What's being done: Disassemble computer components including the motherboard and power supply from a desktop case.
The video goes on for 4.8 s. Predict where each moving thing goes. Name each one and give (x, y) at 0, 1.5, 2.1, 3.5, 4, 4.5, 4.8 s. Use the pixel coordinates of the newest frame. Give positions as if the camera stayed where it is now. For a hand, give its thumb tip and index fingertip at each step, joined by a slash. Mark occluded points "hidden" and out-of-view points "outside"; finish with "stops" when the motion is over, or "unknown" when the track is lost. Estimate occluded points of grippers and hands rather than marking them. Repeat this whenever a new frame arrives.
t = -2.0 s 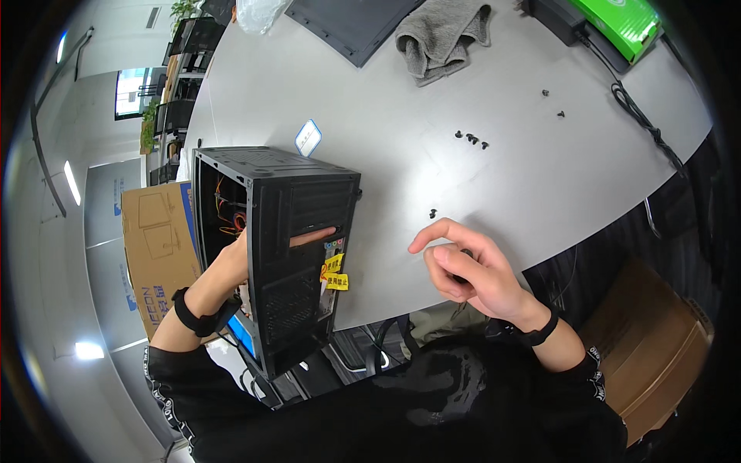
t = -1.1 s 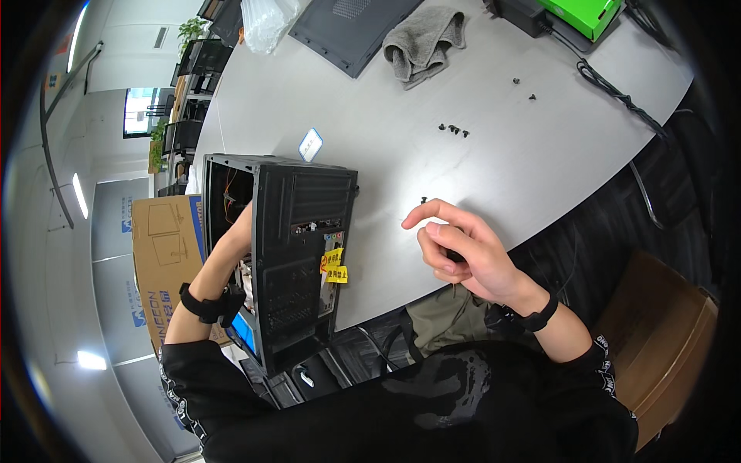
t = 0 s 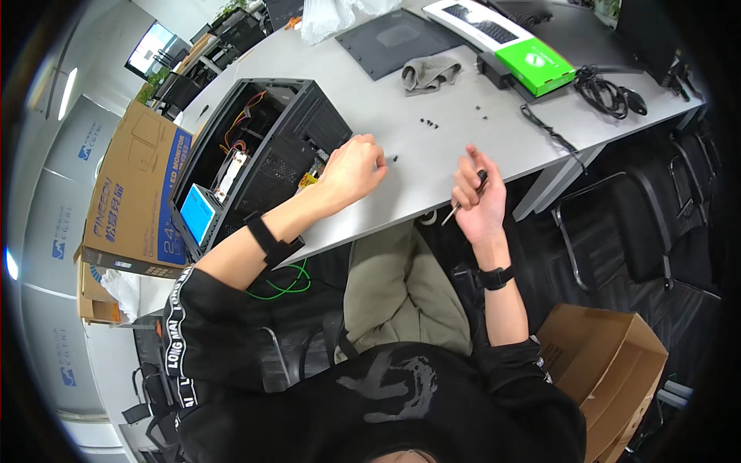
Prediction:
black-handled screwdriver: (468, 193) (432, 218) (269, 88) (275, 139) hidden hidden hidden
left hand: (382, 170)/(375, 167) (223, 188)/(216, 167) (219, 236)/(212, 191) (210, 236)/(213, 203) stops
right hand: (483, 156)/(466, 151) (426, 174)/(412, 172) (267, 94)/(269, 88) (276, 137)/(287, 130) (278, 143)/(284, 138) (272, 150)/(276, 147) (274, 153)/(276, 142)

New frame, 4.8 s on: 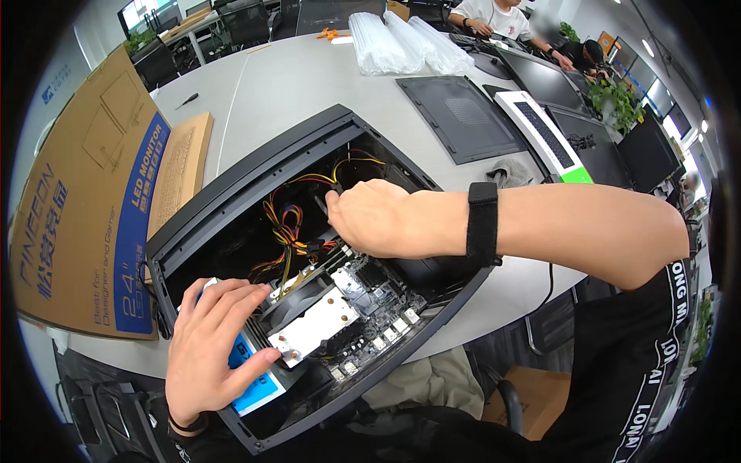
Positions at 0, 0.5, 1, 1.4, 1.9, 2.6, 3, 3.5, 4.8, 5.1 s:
right hand: (346, 227)/(342, 208) (345, 220)/(336, 184) (338, 217)/(329, 177) (335, 218)/(329, 180) (343, 217)/(338, 186) (342, 216)/(334, 184) (334, 219)/(337, 191) (347, 221)/(347, 199) (355, 227)/(347, 219) (352, 224)/(346, 216)

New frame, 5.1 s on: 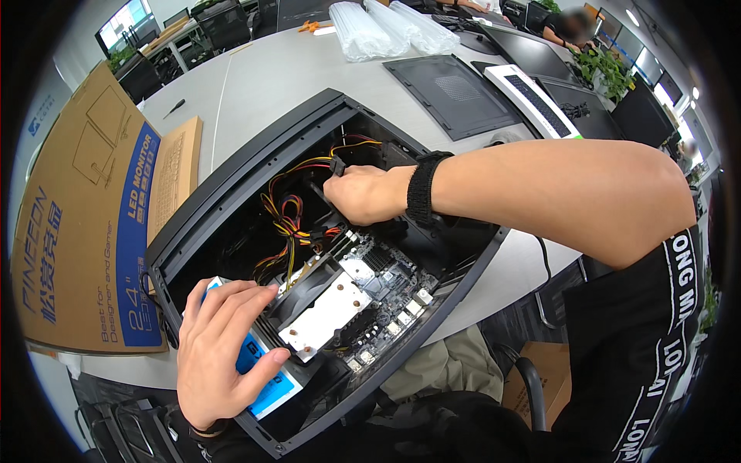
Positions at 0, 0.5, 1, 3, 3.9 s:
black-handled screwdriver: hidden hidden hidden (370, 156) (509, 241)
left hand: (285, 357)/(266, 293) (285, 356)/(266, 294) (283, 357)/(265, 295) (271, 352)/(256, 296) (249, 333)/(224, 285)
right hand: (353, 209)/(347, 203) (354, 206)/(347, 198) (350, 211)/(343, 199) (407, 197)/(417, 186) (501, 252)/(499, 246)

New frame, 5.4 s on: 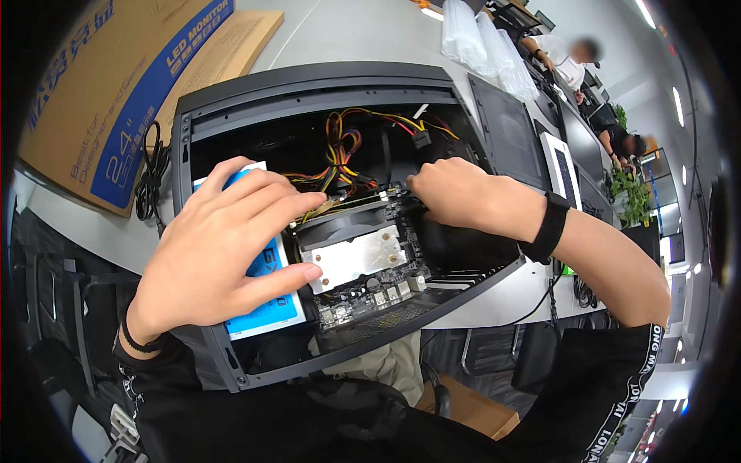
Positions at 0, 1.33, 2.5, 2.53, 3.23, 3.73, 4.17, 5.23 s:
black-handled screwdriver: (408, 193) hidden hidden hidden hidden hidden (426, 142) hidden
motherboard with tower heatsink: (365, 255) (378, 254) hidden hidden (383, 257) (387, 238) (391, 222) (348, 138)
left hand: (303, 279)/(313, 201) (309, 281)/(328, 226) (354, 255)/(357, 186) (355, 257)/(357, 188) (360, 250)/(361, 170) (333, 185)/(317, 112) (312, 125)/(304, 92) (248, 38)/(251, 53)
right hand: (431, 215)/(428, 193) (430, 204)/(416, 189) (458, 163)/(429, 150) (459, 163)/(428, 150) (440, 163)/(431, 158) (454, 157)/(442, 157) (451, 151)/(434, 144) (437, 111)/(438, 85)

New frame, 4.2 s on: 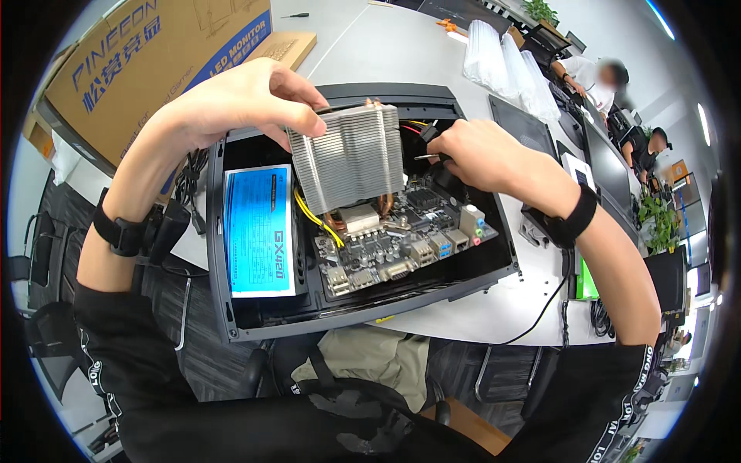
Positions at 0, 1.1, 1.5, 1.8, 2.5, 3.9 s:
black-handled screwdriver: (433, 156) hidden hidden hidden (430, 122) (464, 134)
motherboard with tower heatsink: (388, 222) (356, 147) (360, 143) (360, 144) (369, 166) (377, 206)
left hand: (314, 133)/(318, 108) (273, 63)/(279, 74) (262, 54)/(267, 67) (263, 57)/(266, 66) (290, 89)/(288, 85) (280, 107)/(293, 102)
right hand: (456, 165)/(440, 158) (446, 128)/(447, 104) (441, 138)/(444, 121) (445, 141)/(454, 117) (439, 139)/(428, 128) (450, 140)/(445, 136)

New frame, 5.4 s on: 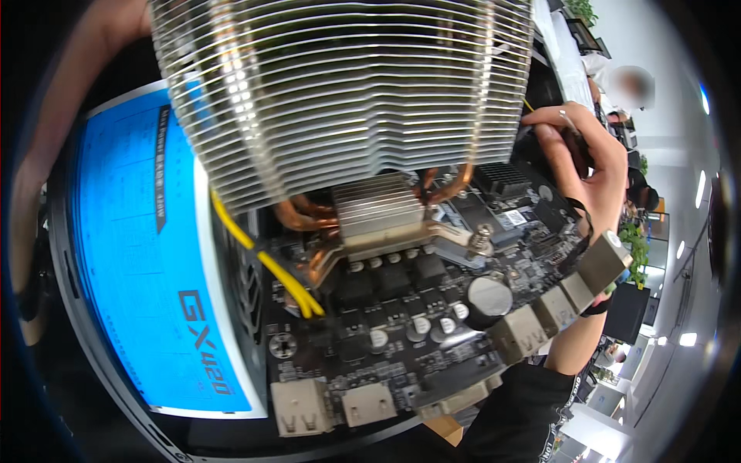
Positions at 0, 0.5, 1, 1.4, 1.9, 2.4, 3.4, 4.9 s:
black-handled screwdriver: (575, 137) (567, 136) (526, 123) (494, 120) (463, 139) (457, 144) (458, 157) (485, 144)
motherboard with tower heatsink: (423, 249) (466, 338) (478, 334) (452, 308) (439, 265) (432, 253) (394, 230) (414, 258)
right hand: (547, 131)/(537, 119) (542, 128)/(537, 120) (523, 138)/(518, 126) (529, 133)/(517, 123) (497, 149)/(493, 141) (493, 152)/(488, 142) (479, 158)/(478, 140) (482, 148)/(481, 126)

